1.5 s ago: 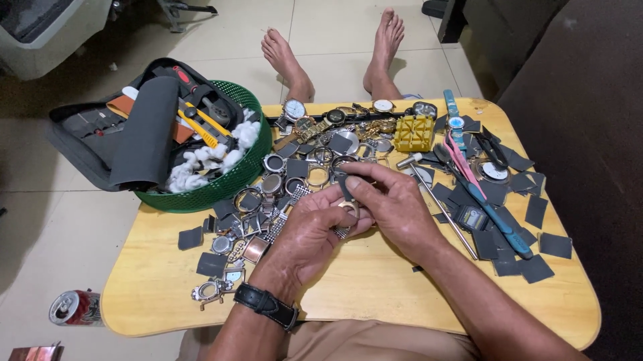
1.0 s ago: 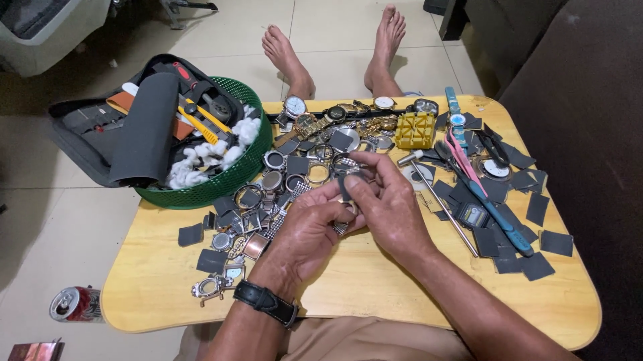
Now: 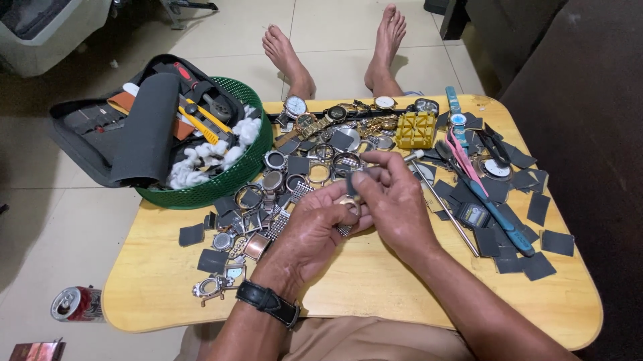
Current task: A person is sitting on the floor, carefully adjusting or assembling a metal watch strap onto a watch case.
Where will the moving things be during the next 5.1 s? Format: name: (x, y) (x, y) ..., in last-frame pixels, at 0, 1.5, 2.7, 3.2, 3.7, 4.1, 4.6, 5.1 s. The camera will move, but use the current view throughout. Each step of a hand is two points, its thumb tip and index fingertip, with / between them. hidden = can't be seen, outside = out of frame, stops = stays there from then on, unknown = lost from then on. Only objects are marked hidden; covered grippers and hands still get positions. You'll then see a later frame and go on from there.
left hand: (362, 218)/(372, 180) (364, 222)/(375, 189) (355, 214)/(368, 185) (357, 218)/(369, 184) (360, 222)/(372, 193) (356, 219)/(368, 191) (361, 221)/(373, 192) (359, 217)/(371, 184)
right hand: (361, 174)/(366, 157) (361, 169)/(368, 158) (357, 178)/(365, 157) (357, 172)/(363, 158) (363, 173)/(367, 161) (351, 181)/(362, 161) (360, 171)/(366, 161) (358, 175)/(367, 159)

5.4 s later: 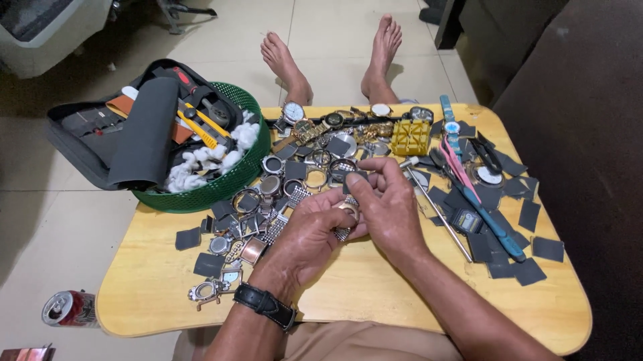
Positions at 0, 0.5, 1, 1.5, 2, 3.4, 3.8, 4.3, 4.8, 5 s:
small dark sandpaper square: (350, 183) (350, 185) (347, 192) (348, 187) (353, 179) (355, 182) (356, 179) (363, 172) (365, 173) (371, 172)
left hand: (360, 221)/(371, 190) (357, 221)/(370, 191) (355, 219)/(368, 189) (354, 219)/(365, 192) (359, 223)/(371, 192) (359, 222)/(371, 191) (358, 204)/(372, 190) (356, 200)/(372, 205) (356, 207)/(372, 205) (350, 197)/(364, 195)
right hand: (353, 176)/(361, 163) (352, 179)/(364, 161) (345, 187)/(355, 163) (353, 183)/(362, 163) (360, 175)/(365, 162) (358, 179)/(365, 162) (356, 177)/(364, 161) (363, 170)/(370, 158) (363, 174)/(373, 160) (372, 171)/(384, 160)

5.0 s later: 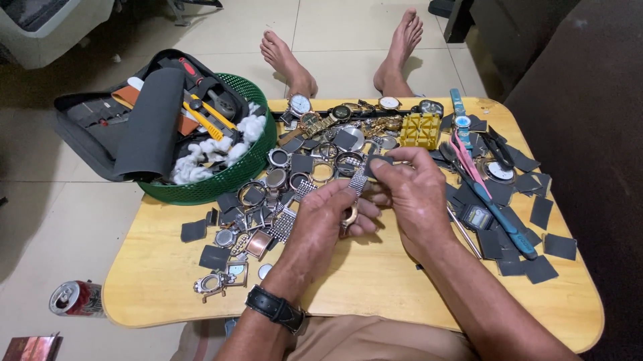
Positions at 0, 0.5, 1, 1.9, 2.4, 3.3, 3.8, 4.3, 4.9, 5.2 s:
small dark sandpaper square: (374, 165) (358, 179) (362, 175) (371, 167) (365, 173) (362, 172) (367, 171) (364, 176) (360, 181) (365, 177)
left hand: (353, 191)/(367, 189) (357, 214)/(369, 181) (358, 217)/(370, 172) (365, 214)/(371, 172) (363, 213)/(369, 171) (359, 210)/(367, 171) (360, 212)/(370, 172) (361, 214)/(372, 174) (360, 209)/(368, 176) (360, 206)/(367, 172)
right hand: (375, 164)/(387, 154) (361, 168)/(370, 162) (373, 167)/(378, 159) (368, 168)/(374, 154) (366, 170)/(373, 156) (359, 172)/(363, 156) (360, 170)/(370, 158) (366, 172)/(371, 160) (355, 178)/(365, 162) (361, 175)/(364, 163)

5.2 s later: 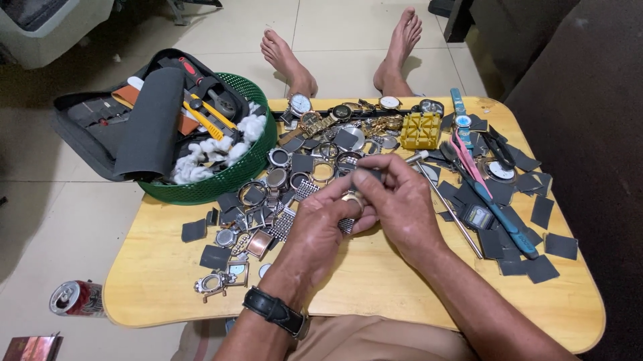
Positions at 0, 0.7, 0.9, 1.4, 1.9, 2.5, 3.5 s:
small dark sandpaper square: (366, 176) (376, 168) (367, 173) (366, 178) (358, 176) (355, 179) (391, 217)
left hand: (361, 206)/(368, 172) (357, 210)/(368, 182) (355, 210)/(368, 181) (353, 211)/(367, 182) (354, 210)/(365, 178) (354, 211)/(365, 181) (346, 197)/(340, 170)
right hand: (362, 174)/(365, 162) (370, 168)/(372, 154) (362, 174)/(364, 160) (356, 179)/(365, 162) (354, 176)/(365, 160) (349, 180)/(359, 166) (465, 178)/(475, 179)

